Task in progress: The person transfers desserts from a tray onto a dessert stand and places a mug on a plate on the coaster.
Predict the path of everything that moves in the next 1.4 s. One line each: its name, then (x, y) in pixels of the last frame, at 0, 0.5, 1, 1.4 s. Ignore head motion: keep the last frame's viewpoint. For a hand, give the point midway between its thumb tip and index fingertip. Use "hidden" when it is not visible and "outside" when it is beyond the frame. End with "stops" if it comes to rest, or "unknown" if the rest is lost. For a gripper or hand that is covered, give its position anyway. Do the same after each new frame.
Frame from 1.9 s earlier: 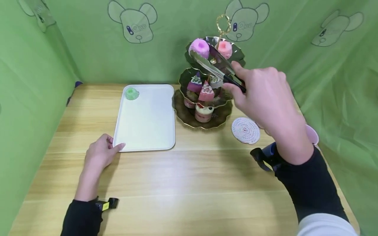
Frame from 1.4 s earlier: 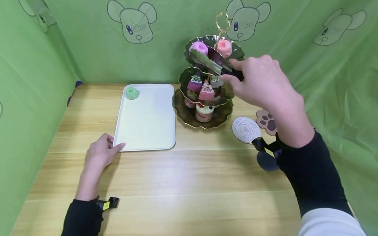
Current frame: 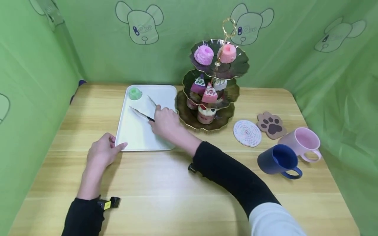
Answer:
green round dessert: (135, 94) (135, 94) (140, 96) (154, 81)
metal tongs with black handle: (150, 113) (144, 105) (152, 104) (176, 99)
right hand: (156, 113) (149, 106) (158, 108) (183, 102)

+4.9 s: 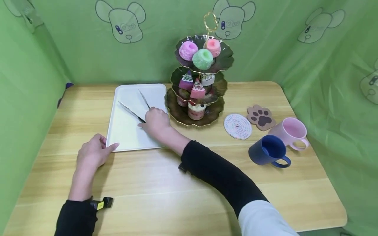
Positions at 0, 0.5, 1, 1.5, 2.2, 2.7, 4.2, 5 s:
metal tongs with black handle: (139, 111) (147, 117) stops
white round woven coaster: (237, 126) (237, 126) (234, 124) (223, 134) (204, 140) (192, 150) (191, 156) (191, 156)
dark blue mug: (268, 150) (268, 150) (268, 150) (268, 150) (268, 150) (268, 150) (268, 149) (212, 145)
left hand: (114, 144) (115, 131) (165, 136) (177, 141) (189, 139) (183, 149) (145, 143) (147, 146)
right hand: (148, 121) (220, 118) (231, 121) (225, 127) (209, 133) (199, 143) (288, 158) (232, 156)

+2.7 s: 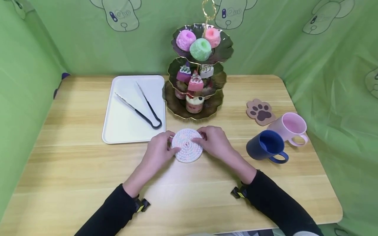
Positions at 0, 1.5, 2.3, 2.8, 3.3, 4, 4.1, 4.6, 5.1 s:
dark blue mug: (266, 145) (266, 145) (209, 140) (189, 142) stops
brown paw-shaped coaster: (260, 111) (260, 111) (260, 111) (260, 111) (260, 111) (257, 110) (255, 111) (240, 116) (221, 141)
left hand: (180, 143) (140, 137) (143, 140) (143, 141) (140, 150) (141, 151) (144, 144) (153, 133) unknown
right hand: (196, 137) (286, 154) (228, 151) (208, 150) (246, 106) (259, 103) (260, 104) (248, 108) (229, 133)

